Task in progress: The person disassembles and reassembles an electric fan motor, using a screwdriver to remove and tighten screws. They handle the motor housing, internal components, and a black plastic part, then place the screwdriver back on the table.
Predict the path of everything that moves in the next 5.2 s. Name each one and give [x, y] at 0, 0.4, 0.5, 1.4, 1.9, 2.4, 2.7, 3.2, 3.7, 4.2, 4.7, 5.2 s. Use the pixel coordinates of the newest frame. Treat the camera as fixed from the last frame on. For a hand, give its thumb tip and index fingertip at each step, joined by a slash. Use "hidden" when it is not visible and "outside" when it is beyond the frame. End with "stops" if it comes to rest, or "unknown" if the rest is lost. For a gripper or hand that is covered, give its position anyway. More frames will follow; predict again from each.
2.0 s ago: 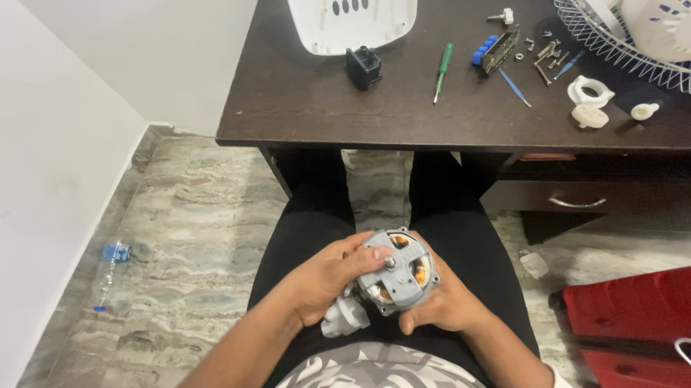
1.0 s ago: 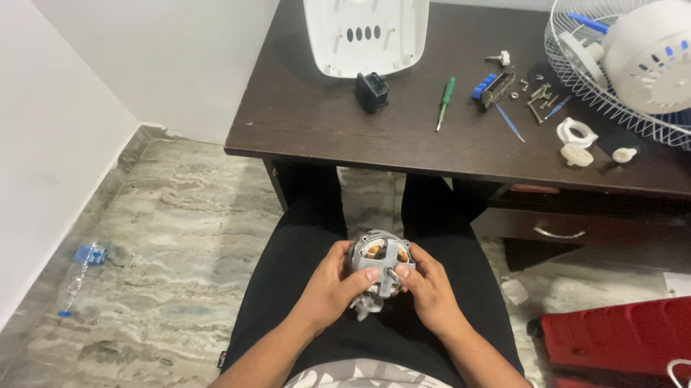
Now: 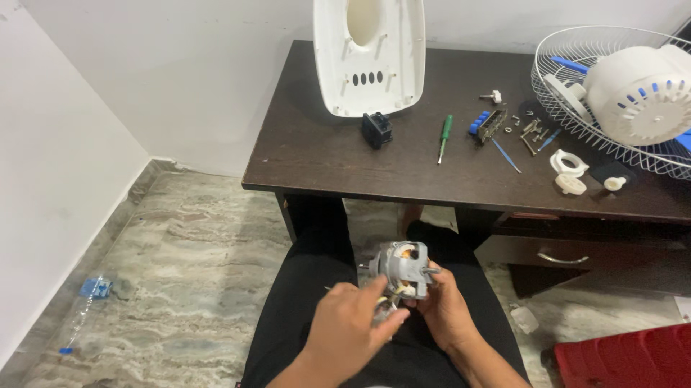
grey metal fan motor: [403, 272] [421, 269] [420, 268] [406, 273] [388, 293] [376, 283] [370, 284] [367, 280] [367, 275] [368, 283] [374, 277] [372, 277]
long metal screw: [528, 145] [528, 145] [528, 145] [528, 145] [528, 145] [528, 145] [528, 145] [532, 144] [564, 123] [392, 258] stops
left hand: [407, 320]/[385, 280] [405, 320]/[404, 291] [402, 317]/[401, 286] [381, 282]/[371, 297] [385, 310]/[383, 276] [365, 282]/[371, 272] [358, 278]/[368, 274] [355, 277]/[366, 270] [357, 274]/[364, 263] [366, 288]/[361, 263] [368, 283]/[367, 259] [370, 284]/[364, 260]
right hand: [433, 264]/[407, 266] [454, 258]/[421, 258] [454, 258]/[421, 258] [428, 270]/[411, 259] [407, 292]/[397, 272] [473, 226]/[477, 215] [552, 152]/[558, 149] [532, 158]/[545, 153] [556, 150]/[573, 154] [406, 266]/[407, 254] [404, 266]/[403, 254] [401, 266]/[400, 255]

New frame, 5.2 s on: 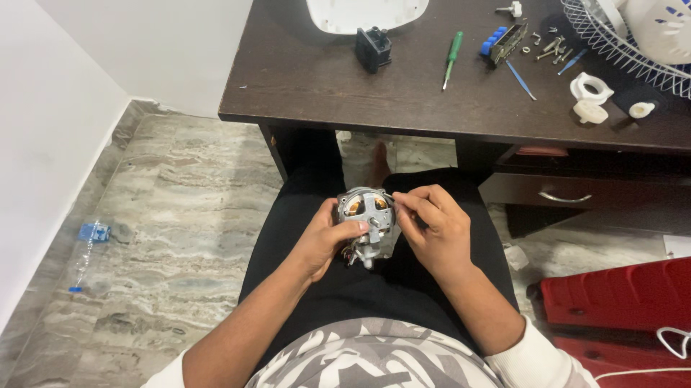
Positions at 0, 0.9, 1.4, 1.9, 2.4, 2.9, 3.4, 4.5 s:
grey metal fan motor: [366, 220] [368, 231] [369, 227] [371, 228] stops
long metal screw: [389, 196] [385, 205] [386, 200] [390, 199] [389, 203] [392, 206] [402, 211] [400, 214]
left hand: [364, 225]/[357, 202] [369, 232]/[365, 211] [367, 227]/[372, 211] [370, 234]/[375, 211] [372, 233]/[374, 214] [374, 234]/[377, 216] [359, 215]/[379, 209] [364, 200]/[383, 237]
right hand: [397, 206]/[397, 193] [389, 210]/[396, 206] [391, 205]/[399, 201] [399, 206]/[391, 192] [397, 207]/[394, 202] [400, 212]/[394, 206] [408, 218]/[400, 208] [410, 218]/[401, 215]

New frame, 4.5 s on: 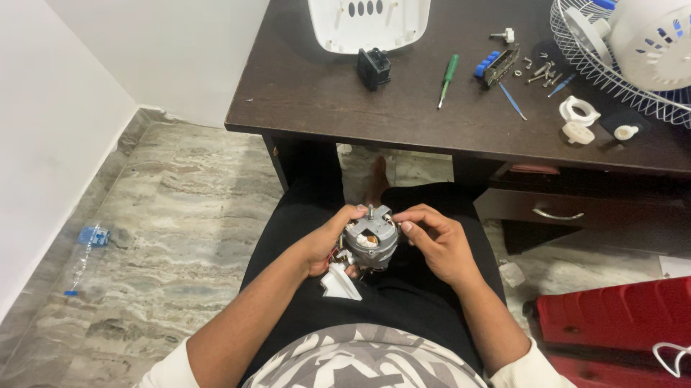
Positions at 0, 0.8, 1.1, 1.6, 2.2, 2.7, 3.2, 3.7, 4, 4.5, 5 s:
grey metal fan motor: [370, 237] [370, 237] [371, 237] [371, 237] [367, 240] [355, 232] [359, 238] [355, 243] [369, 244] [365, 246] [372, 248]
green-handled screwdriver: [447, 80] [447, 80] [447, 80] [447, 80] [447, 80] [447, 80] [447, 80] [447, 80] [441, 97] [428, 133] [441, 244]
long metal screw: [394, 221] [395, 224] [396, 223] [396, 223] [394, 225] [384, 231] [387, 230] hidden hidden hidden [400, 251]
left hand: [360, 207]/[378, 243] [360, 207]/[377, 244] [361, 207]/[376, 244] [361, 207]/[376, 245] [355, 208]/[376, 245] [331, 198]/[370, 230] [337, 203]/[371, 234] [340, 228]/[352, 220] [356, 224]/[373, 230] [363, 223]/[377, 242] [373, 230]/[381, 241]
right hand: [403, 226]/[395, 222] [400, 225]/[399, 222] [402, 226]/[397, 224] [401, 227]/[396, 222] [397, 228]/[397, 225] [389, 238]/[386, 236] [390, 240]/[387, 234] [446, 167]/[441, 149] [420, 83]/[435, 74] [436, 130]/[445, 85] [444, 245]/[469, 225]

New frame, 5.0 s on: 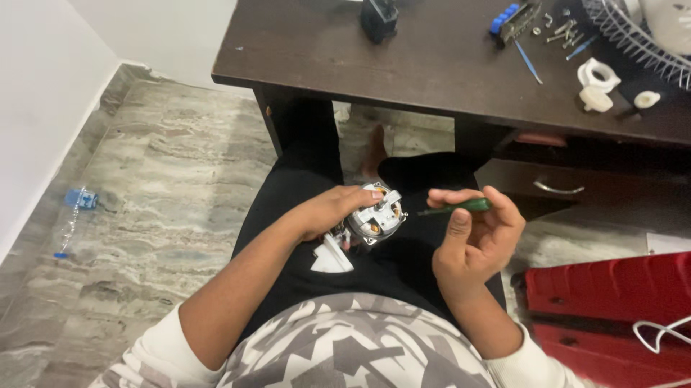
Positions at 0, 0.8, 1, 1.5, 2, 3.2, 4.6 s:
green-handled screwdriver: [451, 208] [441, 205] [437, 208] [454, 210] [456, 205] [438, 203] [440, 203]
right hand: [454, 209]/[483, 188] [446, 209]/[475, 192] [447, 214]/[469, 193] [470, 218]/[480, 200] [463, 207]/[482, 185] [449, 204]/[452, 183] [445, 204]/[460, 169]

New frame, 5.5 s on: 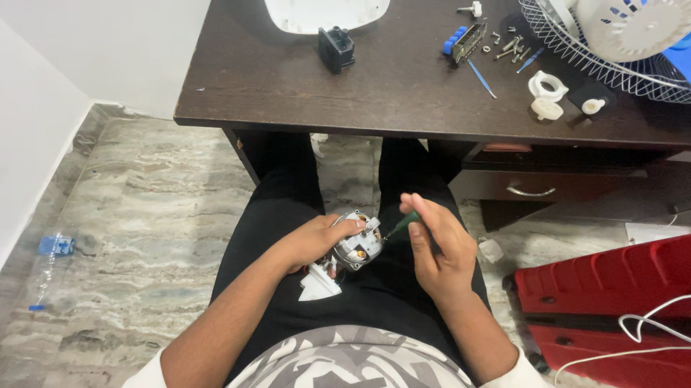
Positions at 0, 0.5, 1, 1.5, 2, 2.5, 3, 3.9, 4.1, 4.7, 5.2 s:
right hand: [411, 223]/[414, 203] [413, 227]/[414, 205] [412, 226]/[421, 197] [402, 225]/[414, 204] [397, 225]/[409, 204] [408, 219]/[424, 206] [407, 222]/[421, 207] [412, 230]/[420, 213] [413, 229]/[417, 201] [407, 222]/[425, 209] [408, 228]/[417, 206]

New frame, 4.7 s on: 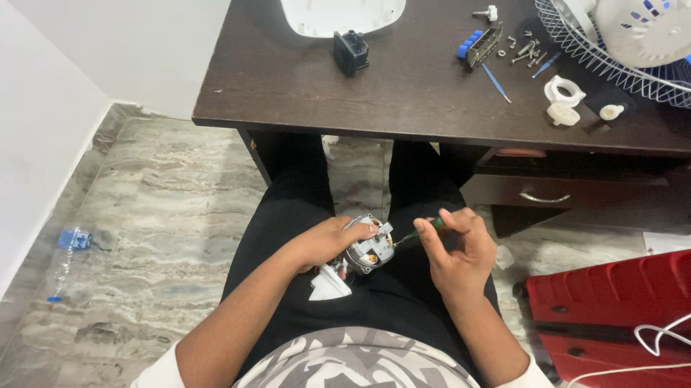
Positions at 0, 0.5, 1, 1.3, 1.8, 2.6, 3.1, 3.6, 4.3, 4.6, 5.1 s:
green-handled screwdriver: [420, 232] [414, 231] [413, 230] [422, 229] [419, 232] [419, 232] [412, 228] [413, 231] [400, 230] [414, 228] [413, 230]
right hand: [419, 223]/[438, 210] [421, 229]/[430, 207] [420, 229]/[425, 206] [421, 223]/[434, 201] [410, 226]/[432, 205] [419, 233]/[427, 194] [417, 226]/[417, 197] [407, 226]/[429, 208] [398, 235]/[408, 214] [408, 228]/[421, 199] [421, 228]/[419, 202]

